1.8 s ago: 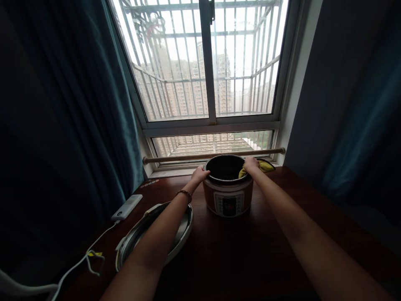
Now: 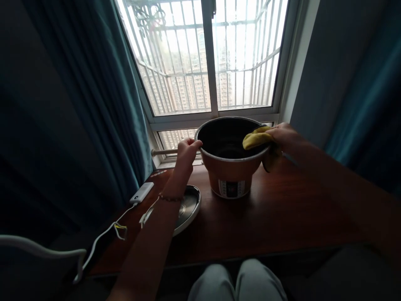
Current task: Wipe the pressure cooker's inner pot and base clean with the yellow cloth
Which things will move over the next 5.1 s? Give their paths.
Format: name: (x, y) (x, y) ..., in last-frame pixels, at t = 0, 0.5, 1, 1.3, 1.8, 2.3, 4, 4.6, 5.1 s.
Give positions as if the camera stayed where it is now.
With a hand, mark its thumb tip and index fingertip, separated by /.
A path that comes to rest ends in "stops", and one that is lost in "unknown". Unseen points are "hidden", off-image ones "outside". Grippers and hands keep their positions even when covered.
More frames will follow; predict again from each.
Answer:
yellow cloth: hidden (266, 210) (264, 208) (263, 203) (257, 197) (257, 210) stops
black inner pot: (232, 149) (240, 213) (241, 211) (240, 208) (236, 203) (238, 216) (234, 216) (234, 217) (234, 220)
brown and white pressure cooker base: (231, 184) (231, 184) (231, 184) (231, 184) (231, 184) (231, 184) hidden (230, 166) (230, 166)
left hand: (202, 143)/(199, 146) (213, 215)/(207, 220) (215, 213)/(210, 219) (214, 207)/(210, 214) (213, 204)/(209, 209) (214, 220)/(210, 227) (211, 220)/(208, 228) (212, 221)/(209, 226) (213, 224)/(210, 230)

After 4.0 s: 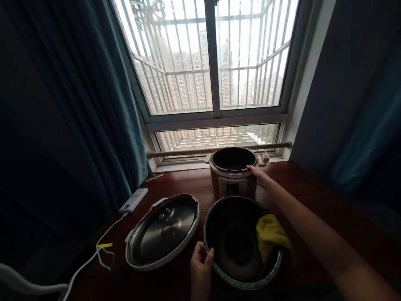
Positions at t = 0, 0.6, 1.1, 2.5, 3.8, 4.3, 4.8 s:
yellow cloth: (271, 236) (271, 236) (269, 234) (268, 232) (238, 205) (265, 226) (274, 246)
left hand: (212, 246)/(208, 255) (214, 248)/(210, 255) (215, 252)/(210, 261) (216, 255)/(210, 266) (215, 251)/(211, 260) (213, 250)/(210, 254) (242, 300)/(247, 286)

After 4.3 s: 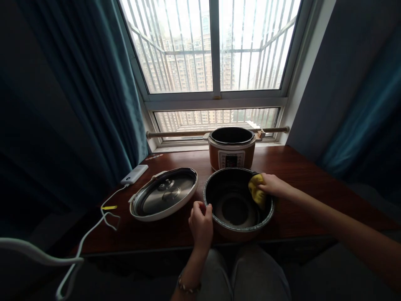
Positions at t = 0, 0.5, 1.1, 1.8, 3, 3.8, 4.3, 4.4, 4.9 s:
yellow cloth: (257, 189) (263, 199) (250, 245) (275, 225) (265, 230) (226, 230) (224, 225) (218, 219) (225, 185)
left hand: (209, 203)/(206, 207) (233, 234)/(238, 223) (233, 230)/(239, 223) (234, 231)/(238, 226) (233, 230)/(237, 227) (258, 234)/(255, 210) (256, 232)/(254, 229) (248, 230)/(246, 232) (222, 195)/(222, 201)
right hand: (259, 186)/(257, 179) (267, 191)/(266, 197) (243, 226)/(245, 234) (256, 215)/(264, 214) (249, 217)/(251, 218) (246, 215)/(237, 212) (268, 201)/(264, 192) (270, 201)/(266, 192) (276, 197)/(269, 188)

